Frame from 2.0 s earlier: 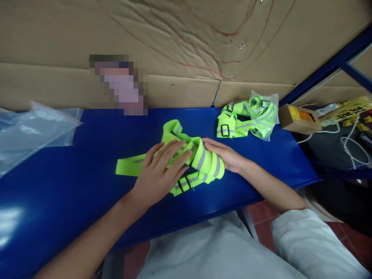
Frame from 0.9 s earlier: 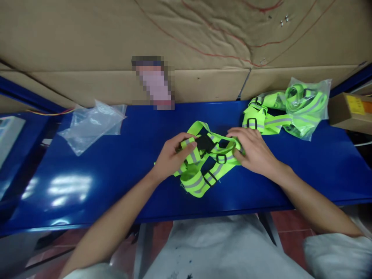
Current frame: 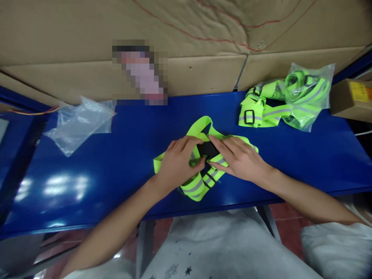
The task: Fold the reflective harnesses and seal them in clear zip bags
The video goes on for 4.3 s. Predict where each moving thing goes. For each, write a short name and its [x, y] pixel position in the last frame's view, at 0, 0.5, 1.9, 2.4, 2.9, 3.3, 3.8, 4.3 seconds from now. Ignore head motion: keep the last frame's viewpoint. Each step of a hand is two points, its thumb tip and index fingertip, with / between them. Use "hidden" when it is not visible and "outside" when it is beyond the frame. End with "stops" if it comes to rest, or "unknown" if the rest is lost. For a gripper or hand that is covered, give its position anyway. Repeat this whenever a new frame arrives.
neon green reflective harness with black buckle: [202, 159] [203, 160] [173, 132] [181, 143] [195, 139] [185, 145] [167, 142] [165, 144]
left hand: [201, 156]/[202, 144] [205, 154]/[204, 149] outside unknown
right hand: [211, 163]/[208, 137] [207, 163]/[206, 137] [349, 69]/[338, 74] [297, 92]/[276, 96] [271, 107]/[258, 111] [258, 153]/[255, 157] [243, 161]/[228, 153] [238, 168]/[223, 146]

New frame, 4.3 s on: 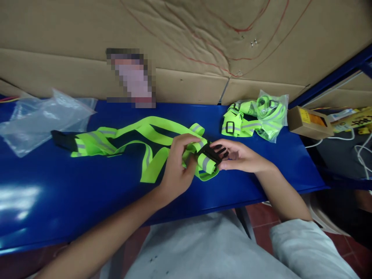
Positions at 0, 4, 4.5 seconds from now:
neon green reflective harness with black buckle: [152, 146] [176, 162] [187, 161]
right hand: [219, 170]/[207, 151] [334, 130]/[335, 134] [277, 148]/[290, 131]

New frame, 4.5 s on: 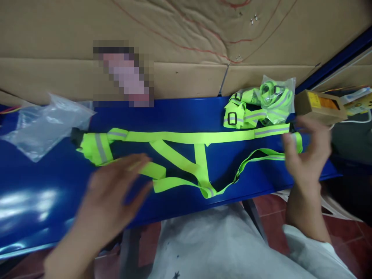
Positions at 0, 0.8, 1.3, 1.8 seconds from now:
neon green reflective harness with black buckle: [189, 157] [193, 150] [201, 155] [197, 160]
left hand: [149, 177]/[150, 155] [199, 168]/[215, 162] [179, 194]/[197, 192] [173, 224]/[184, 218]
right hand: [283, 138]/[298, 118] [238, 179]/[228, 175] [234, 172]/[231, 166] [235, 175]/[224, 166]

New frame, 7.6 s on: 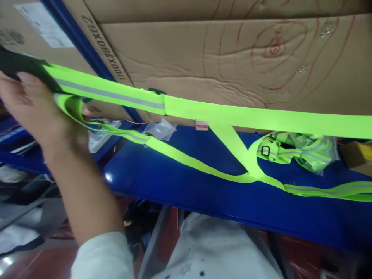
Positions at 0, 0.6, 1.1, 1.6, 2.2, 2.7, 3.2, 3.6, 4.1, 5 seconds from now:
neon green reflective harness with black buckle: hidden [217, 142] [217, 146] [225, 145] [238, 143] [240, 148] [245, 144] [247, 143] [253, 135] [252, 133]

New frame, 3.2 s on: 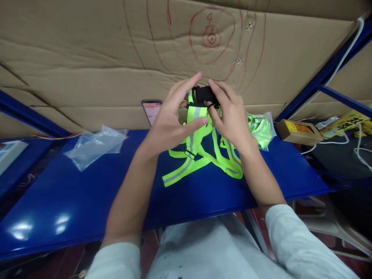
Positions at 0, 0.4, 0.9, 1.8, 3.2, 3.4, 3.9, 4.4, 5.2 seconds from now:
neon green reflective harness with black buckle: [201, 142] [202, 140] [204, 132] [204, 130] [207, 121] [204, 126] [211, 123] [212, 124] [217, 128]
left hand: [208, 122]/[202, 73] [213, 126]/[209, 87] [202, 100]/[209, 96] [203, 101]/[196, 83] [209, 100]/[207, 102] [207, 106]/[202, 107] [223, 131]/[220, 116] [230, 130]/[223, 115] [216, 132]/[216, 111]
right hand: [211, 106]/[205, 80] [217, 106]/[206, 79] [223, 103]/[217, 78] [225, 79]/[222, 95] [218, 83]/[217, 88] [210, 104]/[213, 100] [214, 108]/[220, 105] [214, 102]/[219, 101] [226, 105]/[232, 101]

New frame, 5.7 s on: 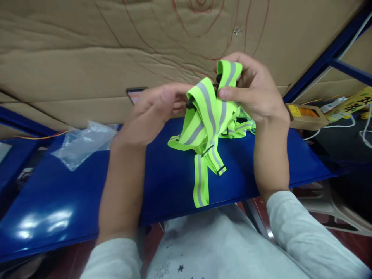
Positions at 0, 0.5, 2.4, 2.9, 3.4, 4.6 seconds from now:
neon green reflective harness with black buckle: [206, 124] [206, 142] [201, 139] [207, 125] [208, 117] [205, 122]
left hand: [186, 85]/[203, 90] [212, 116]/[214, 120] [205, 116]/[199, 109] [201, 99]/[199, 83] [206, 97]/[205, 90] [199, 100]/[198, 91]
right hand: [216, 100]/[218, 75] [216, 109]/[212, 66] [224, 112]/[207, 52] [236, 65]/[226, 83] [235, 53]/[225, 88] [228, 78]/[214, 97]

